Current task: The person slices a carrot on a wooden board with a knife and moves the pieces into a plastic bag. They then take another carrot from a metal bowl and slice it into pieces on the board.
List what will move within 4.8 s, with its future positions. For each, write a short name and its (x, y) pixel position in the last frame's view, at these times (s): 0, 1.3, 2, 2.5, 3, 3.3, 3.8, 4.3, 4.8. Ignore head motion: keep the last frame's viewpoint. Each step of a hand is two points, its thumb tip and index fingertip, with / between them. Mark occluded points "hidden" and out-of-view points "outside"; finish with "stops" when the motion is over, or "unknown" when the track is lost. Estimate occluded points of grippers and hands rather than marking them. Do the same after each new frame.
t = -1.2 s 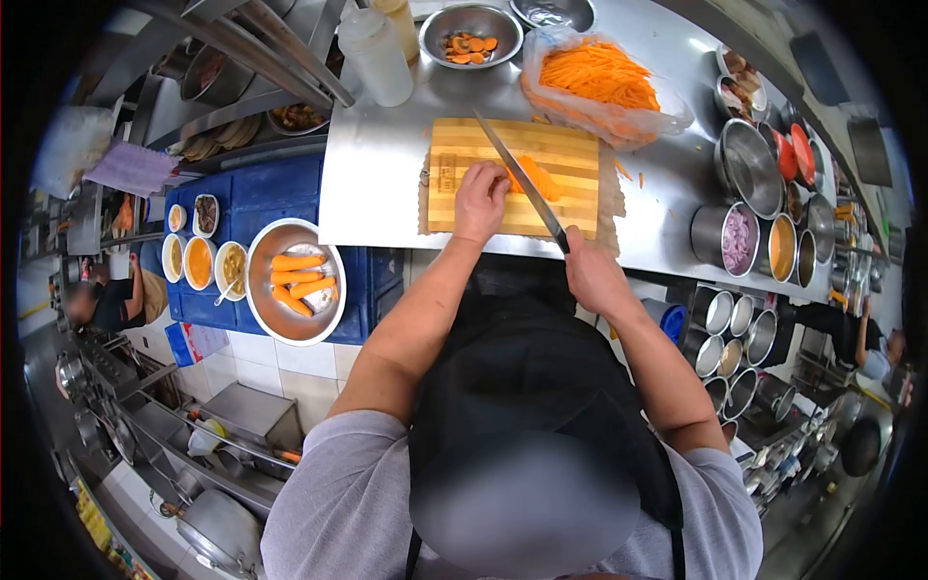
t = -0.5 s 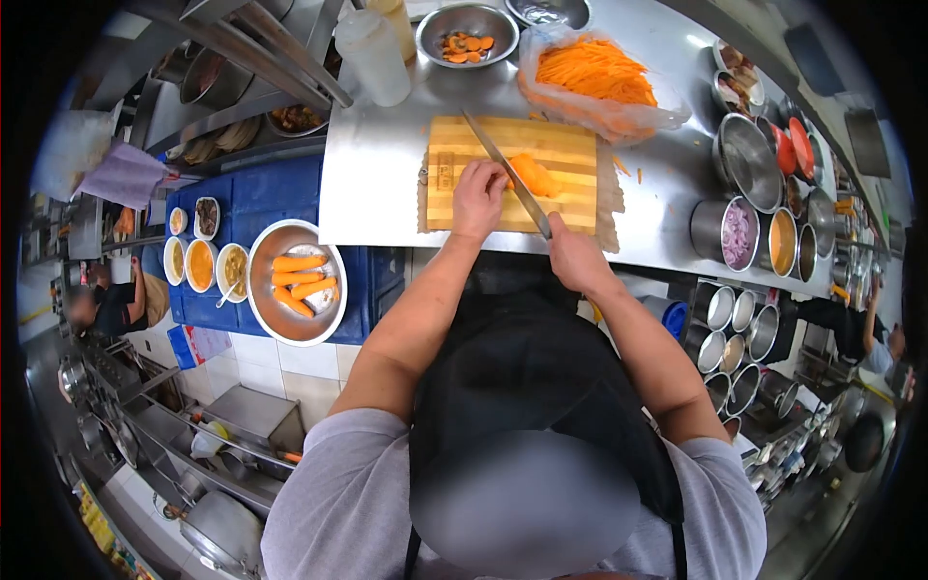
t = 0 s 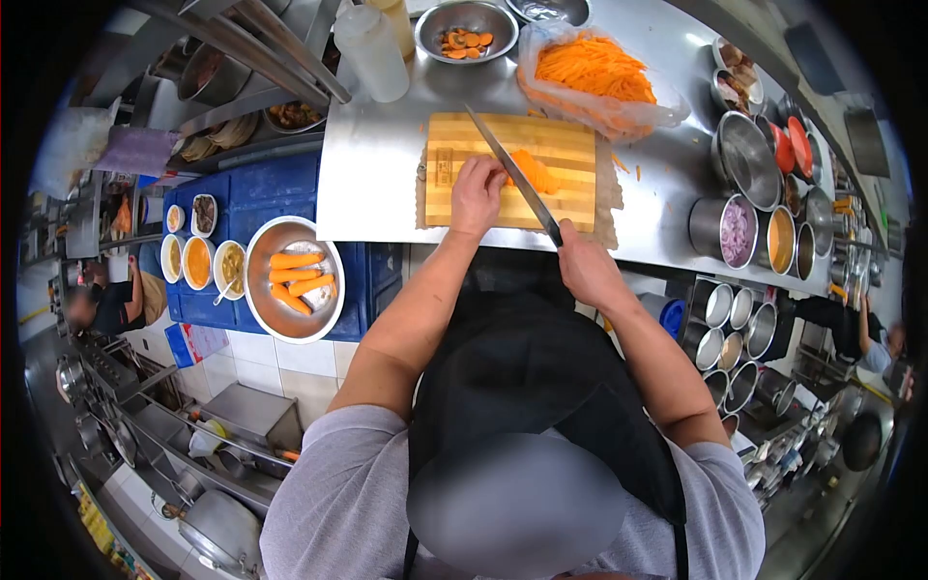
chef's knife with yellow handle: (526, 188) (523, 179) (532, 184) (575, 177) (626, 193) (625, 201) (618, 209) (605, 227) (611, 219)
small carrot piece: (506, 178) (505, 175) (509, 173) (491, 178) (473, 183) (462, 186) stops
left hand: (498, 175)/(497, 168) (500, 170)/(498, 163) (512, 182)/(510, 163) (485, 177)/(480, 152) (518, 172)/(519, 160) (495, 163)/(495, 151) (552, 190)/(556, 155) (558, 190)/(556, 160) (558, 192)/(560, 174)
right hand: (564, 252)/(569, 239) (556, 238)/(559, 223) (551, 221)/(550, 208) (585, 214)/(585, 199) (635, 233)/(637, 222) (634, 242)/(635, 231) (628, 259)/(633, 253) (619, 278)/(626, 267) (625, 271)/(631, 259)

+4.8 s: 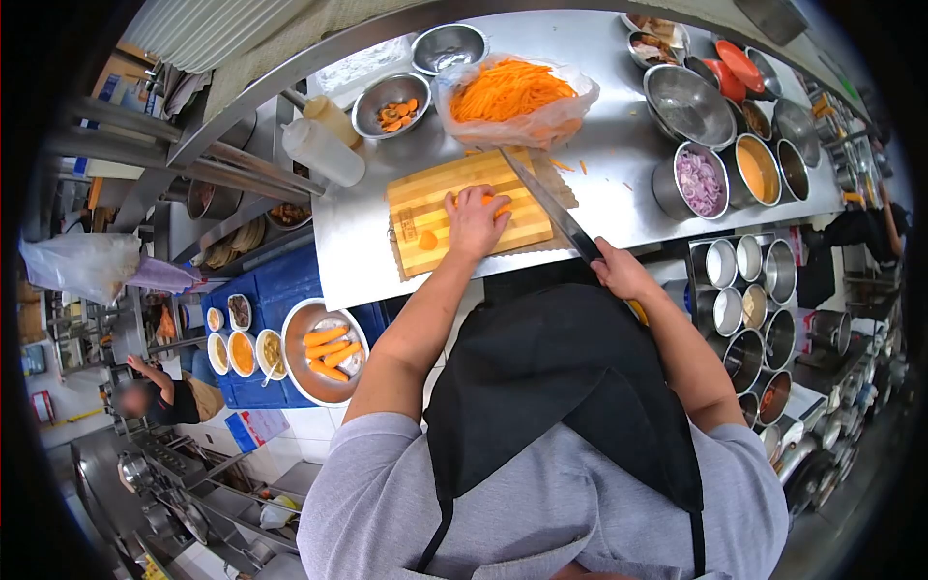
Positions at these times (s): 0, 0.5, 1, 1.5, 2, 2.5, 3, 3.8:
chef's knife with yellow handle: (566, 223) (563, 223) (573, 213) (575, 219) (559, 218) (564, 216) (563, 214) (527, 218)
left hand: (507, 217)/(504, 202) (505, 219)/(499, 197) (512, 226)/(515, 189) (485, 189)/(484, 163) (504, 225)/(491, 189) (512, 224)/(505, 187) (488, 201)/(483, 172) (484, 230)/(494, 212)
right hand: (595, 266)/(599, 254) (594, 266)/(597, 256) (599, 257)/(604, 247) (601, 260)/(606, 251) (590, 258)/(595, 246) (594, 258)/(598, 247) (592, 257)/(597, 247) (563, 258)/(558, 241)

